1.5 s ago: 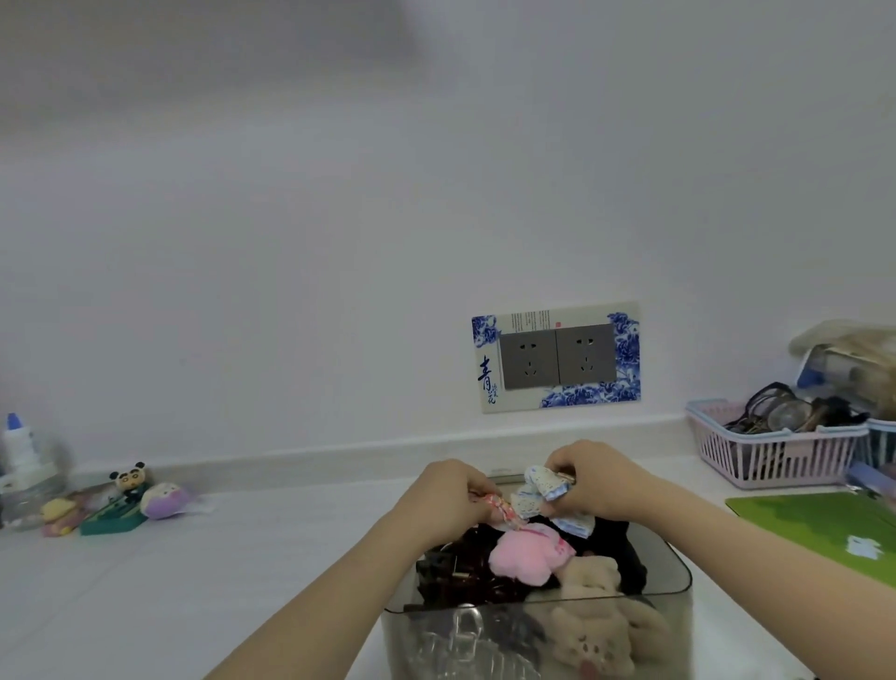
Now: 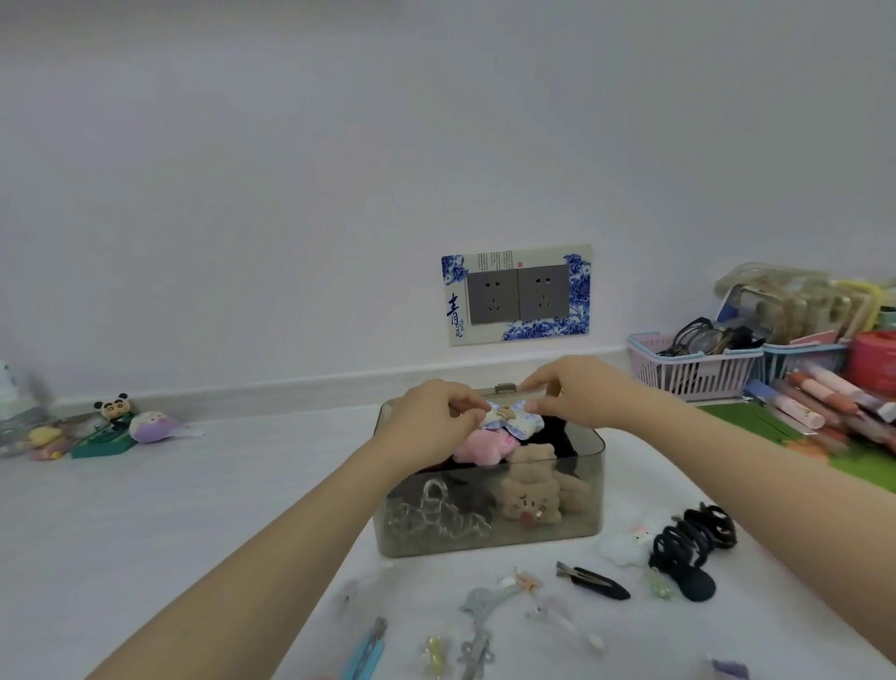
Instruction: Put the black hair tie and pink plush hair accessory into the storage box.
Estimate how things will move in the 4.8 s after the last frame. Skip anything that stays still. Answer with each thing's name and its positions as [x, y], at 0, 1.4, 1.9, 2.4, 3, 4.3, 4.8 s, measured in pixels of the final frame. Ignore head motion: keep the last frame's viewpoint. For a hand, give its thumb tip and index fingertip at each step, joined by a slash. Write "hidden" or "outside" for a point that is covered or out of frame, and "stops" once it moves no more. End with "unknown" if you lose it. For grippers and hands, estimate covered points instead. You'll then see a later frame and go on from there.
bunch of black hair ties: [692, 544] [721, 534] [717, 483] [522, 389] [441, 398] [459, 406] [476, 415]
pink plush hair accessory: hidden [820, 534] [841, 523] [634, 415] [526, 437] [549, 471] [556, 496]
left hand: [480, 408]/[494, 409] [748, 529]/[704, 480] [747, 492]/[725, 479] [553, 394]/[546, 383] [468, 401]/[466, 394] [489, 410]/[489, 404] [506, 415]/[503, 409]
right hand: [520, 401]/[517, 384] [772, 524]/[753, 483] [789, 508]/[771, 471] [604, 404]/[589, 370] [512, 407]/[486, 430] [543, 454]/[525, 449] [569, 453]/[542, 469]

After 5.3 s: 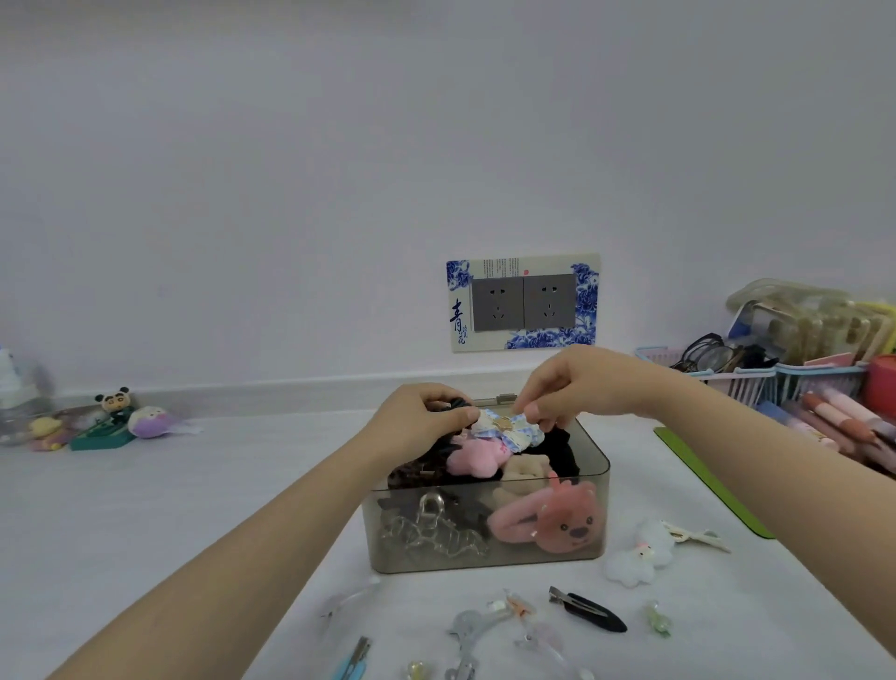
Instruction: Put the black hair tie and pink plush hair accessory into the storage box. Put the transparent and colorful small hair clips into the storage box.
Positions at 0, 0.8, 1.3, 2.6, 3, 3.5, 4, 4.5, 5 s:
bunch of black hair ties: [448, 407] [556, 428] [543, 393] [548, 435] stops
clear hair clip with white bead: [349, 599] [349, 599] [349, 599] [349, 599] [349, 599] [349, 599] [365, 590] [262, 523] [203, 638]
translucent blue hair clip: [476, 621] [476, 621] [476, 621] [476, 621] [476, 621] [476, 621] [461, 617] [429, 575] [419, 575]
left hand: [480, 408]/[479, 406] [570, 434]/[563, 420] [565, 396]/[559, 389] [567, 402]/[557, 417] [486, 384]/[488, 392] [381, 508]/[394, 502] [363, 602]/[373, 573] [244, 542]/[285, 509] outside/[248, 648]
right hand: [527, 410]/[515, 413] [571, 375]/[546, 367] [585, 356]/[561, 345] [576, 371]/[552, 368] [545, 372]/[524, 375] [475, 473]/[452, 476] [458, 628]/[436, 604] [419, 592]/[397, 567] [400, 609]/[381, 582]

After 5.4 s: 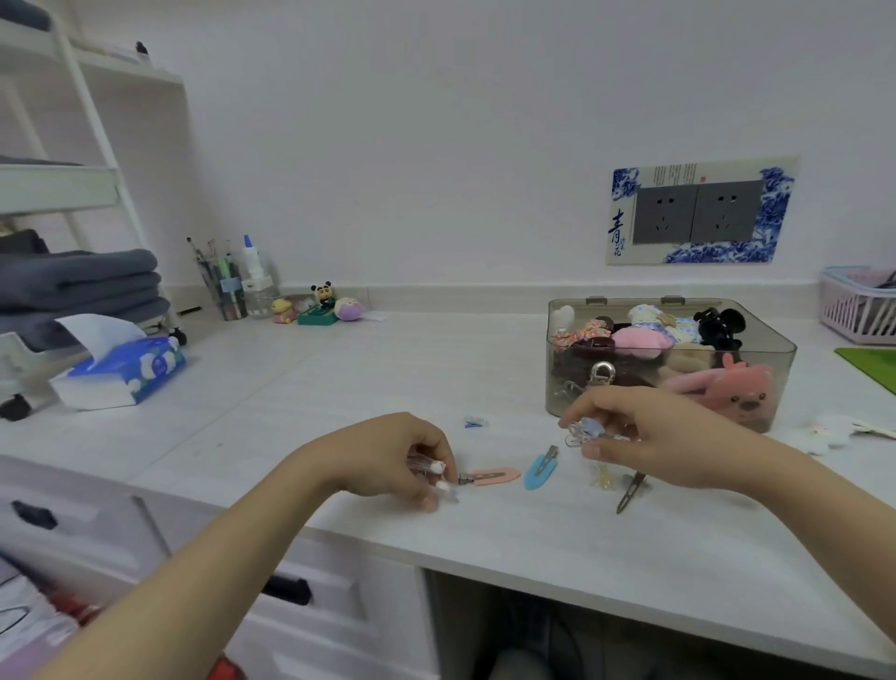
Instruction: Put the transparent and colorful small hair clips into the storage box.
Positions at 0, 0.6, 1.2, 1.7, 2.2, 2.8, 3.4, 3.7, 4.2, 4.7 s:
clear hair clip with white bead: [427, 464] [545, 431] [585, 396] [627, 327] [609, 296] [604, 315] hidden hidden hidden hidden
translucent blue hair clip: [585, 430] [747, 441] [714, 453] [713, 435] [688, 293] [643, 291] [658, 276] [649, 280] [607, 294] [608, 313]
clear hair clip with white bead: [441, 487] [565, 443] [610, 404] [649, 331] [617, 305] [595, 290] [609, 304] [617, 324] [611, 317] [611, 317]
translucent pink hair clip: [730, 479] [730, 479] [700, 459] [687, 444] [677, 304] [631, 300] hidden hidden hidden hidden
left hand: [441, 501]/[458, 479] [565, 463]/[580, 446] [615, 416]/[619, 398] [663, 349]/[669, 332] [624, 323]/[624, 305] [597, 286]/[607, 289] [620, 313]/[628, 297] [622, 317]/[630, 316] [592, 280]/[602, 288] [590, 294]/[610, 306]
right hand: [574, 444]/[556, 426] [721, 447]/[720, 443] [707, 454]/[684, 429] [692, 451]/[678, 431] [667, 308]/[666, 291] [628, 304]/[626, 289] [636, 287]/[640, 277] [632, 290]/[648, 273] [605, 295]/[601, 286] [622, 315]/[609, 310]

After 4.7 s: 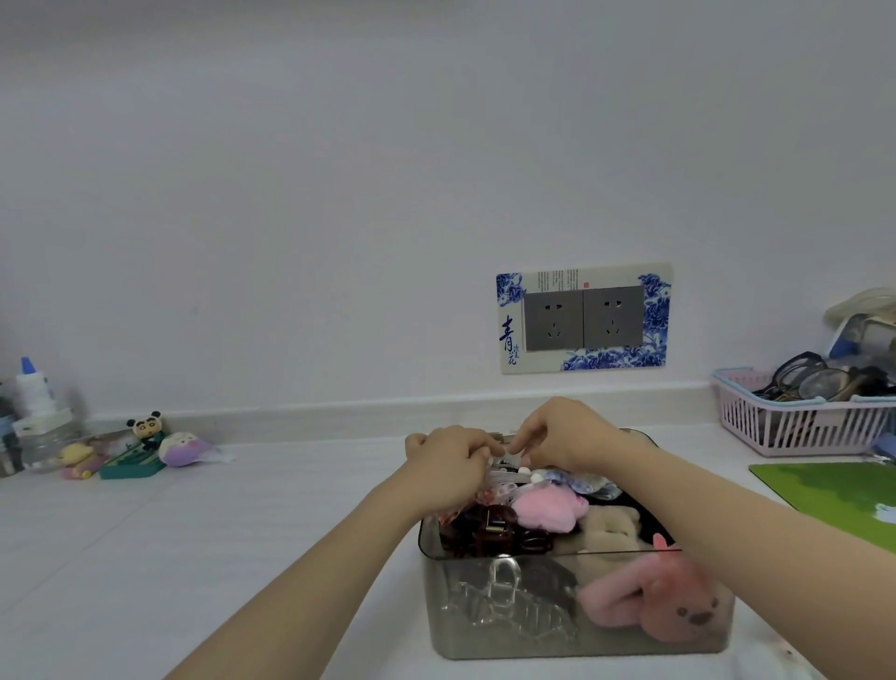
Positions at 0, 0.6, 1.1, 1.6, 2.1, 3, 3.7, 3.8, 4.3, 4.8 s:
left hand: [481, 439]/[508, 448] [549, 490]/[581, 489] outside outside outside outside outside outside outside outside
right hand: [523, 461]/[508, 454] [616, 508]/[581, 498] outside outside outside outside outside [512, 667]/outside [544, 671]/outside [550, 654]/outside

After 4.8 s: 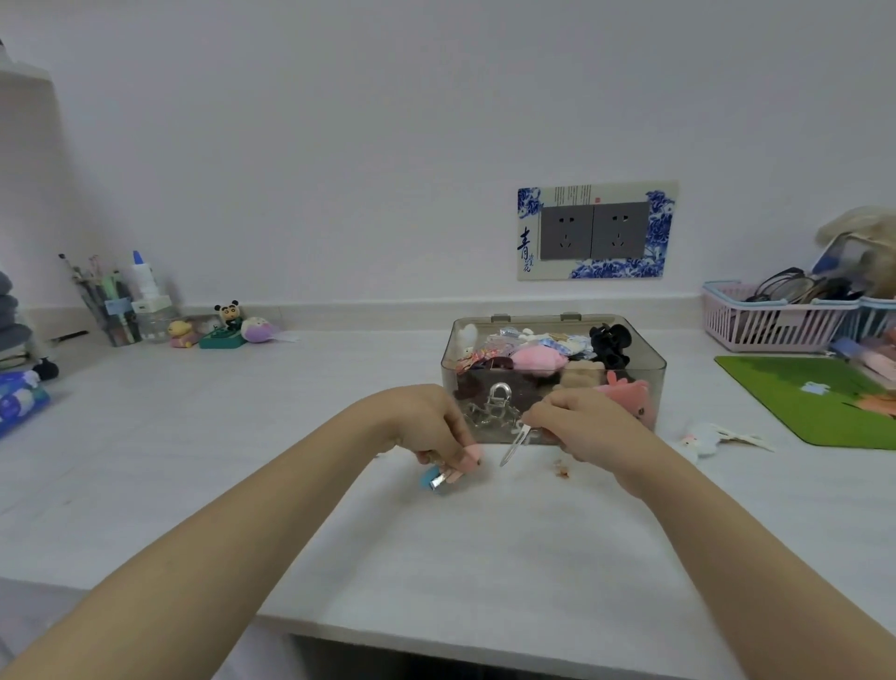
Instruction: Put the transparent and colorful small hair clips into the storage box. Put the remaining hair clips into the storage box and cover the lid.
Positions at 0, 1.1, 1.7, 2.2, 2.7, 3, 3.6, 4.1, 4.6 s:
silver star hair clip: [517, 442] [564, 367] [561, 361] [562, 362] hidden hidden hidden hidden hidden
black flat hair clip: hidden [584, 339] [590, 344] [601, 369] [596, 367] stops
pink flat hair clip: [461, 463] [531, 354] [546, 360] hidden hidden hidden hidden hidden hidden
blue flat hair clip: [433, 478] [493, 361] [510, 371] [524, 380] [526, 376] stops
white fluffy hair clip: [697, 442] [697, 442] [697, 442] [697, 442] [697, 442] [697, 442] [691, 457] [680, 442] [615, 331]
cream scissor-shaped hair clip: [743, 440] [743, 440] [743, 440] [743, 440] [743, 440] [739, 440] [731, 440] [724, 426] [686, 352]
left hand: [474, 468]/[473, 458] [531, 368]/[529, 346] [552, 377]/[552, 366] [554, 370]/[551, 362] [630, 364]/[638, 375] [680, 420]/[680, 435] [687, 449]/[683, 442] [695, 441]/[684, 432] [607, 333]/[612, 324]
right hand: [520, 413]/[545, 429] [558, 353]/[570, 347] [586, 349]/[559, 355] [592, 357]/[568, 352] [665, 363]/[648, 360] [694, 424]/[676, 407] [739, 433]/[713, 415] [733, 433]/[729, 431] [693, 366]/[684, 362]

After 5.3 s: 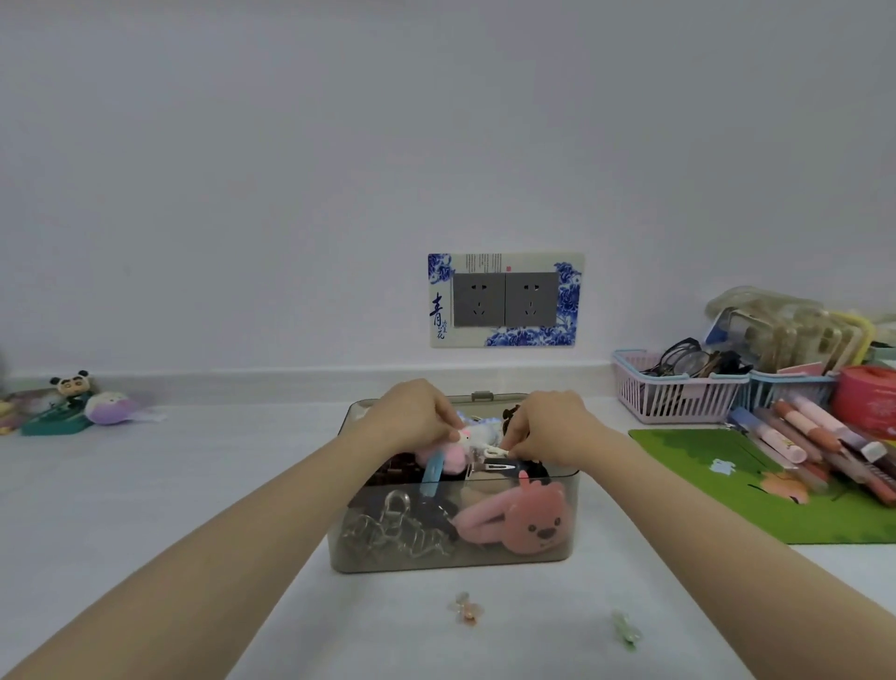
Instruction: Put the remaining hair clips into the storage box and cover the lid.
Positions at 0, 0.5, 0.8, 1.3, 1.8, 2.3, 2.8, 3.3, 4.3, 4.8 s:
small orange hair clip: [466, 610] [466, 610] [466, 610] [479, 619] [539, 658] [460, 666] hidden hidden [210, 585] [418, 420]
small green hair clip: [624, 630] [624, 630] [624, 630] [624, 626] outside [606, 675] hidden hidden [295, 572] hidden
small blue hair clip: [215, 614] [215, 614] [215, 614] [215, 614] [215, 614] [215, 614] [215, 614] [216, 606] [256, 586] [464, 419]
silver pointed hair clip: outside outside outside outside outside outside hidden hidden [184, 595] [405, 422]
left hand: [460, 430]/[464, 423] [468, 406]/[479, 395] [474, 492]/[489, 495] [498, 639]/[498, 623] outside/[575, 679] outside [180, 632]/[185, 642] outside [206, 613]/[216, 601] [419, 437]/[422, 428]
right hand: [509, 444]/[497, 445] [499, 425]/[488, 424] [540, 481]/[520, 478] [608, 642]/[598, 612] outside outside/[546, 669] [275, 638]/[264, 624] [227, 596]/[243, 589] [249, 578]/[257, 565] [466, 417]/[466, 415]

